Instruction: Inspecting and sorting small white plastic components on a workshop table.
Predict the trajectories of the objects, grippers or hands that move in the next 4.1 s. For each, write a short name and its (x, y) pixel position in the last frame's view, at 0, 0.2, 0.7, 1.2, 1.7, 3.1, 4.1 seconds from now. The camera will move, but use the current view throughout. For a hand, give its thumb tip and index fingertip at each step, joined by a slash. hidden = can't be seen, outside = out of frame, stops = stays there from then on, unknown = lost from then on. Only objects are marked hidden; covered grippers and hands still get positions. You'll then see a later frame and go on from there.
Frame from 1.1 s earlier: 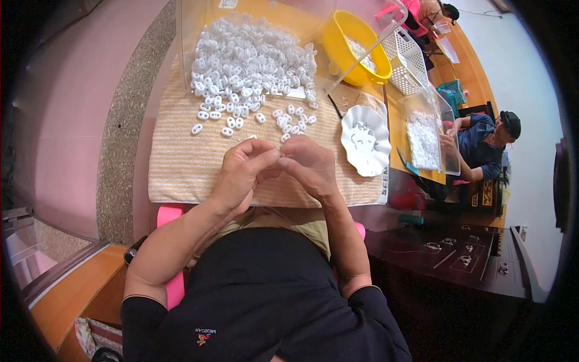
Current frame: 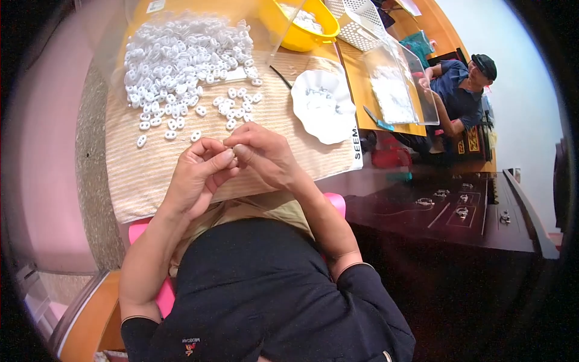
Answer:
left hand: (227, 152)/(224, 149) (228, 153)/(228, 144) (231, 156)/(229, 147) (233, 156)/(231, 149) (233, 155)/(230, 150) (235, 157)/(235, 149) (236, 158)/(236, 152)
right hand: (238, 149)/(229, 143) (280, 143)/(276, 131) (342, 126)/(340, 118) (342, 133)/(341, 127) (342, 133)/(340, 129) (250, 153)/(247, 151) (247, 154)/(246, 154)

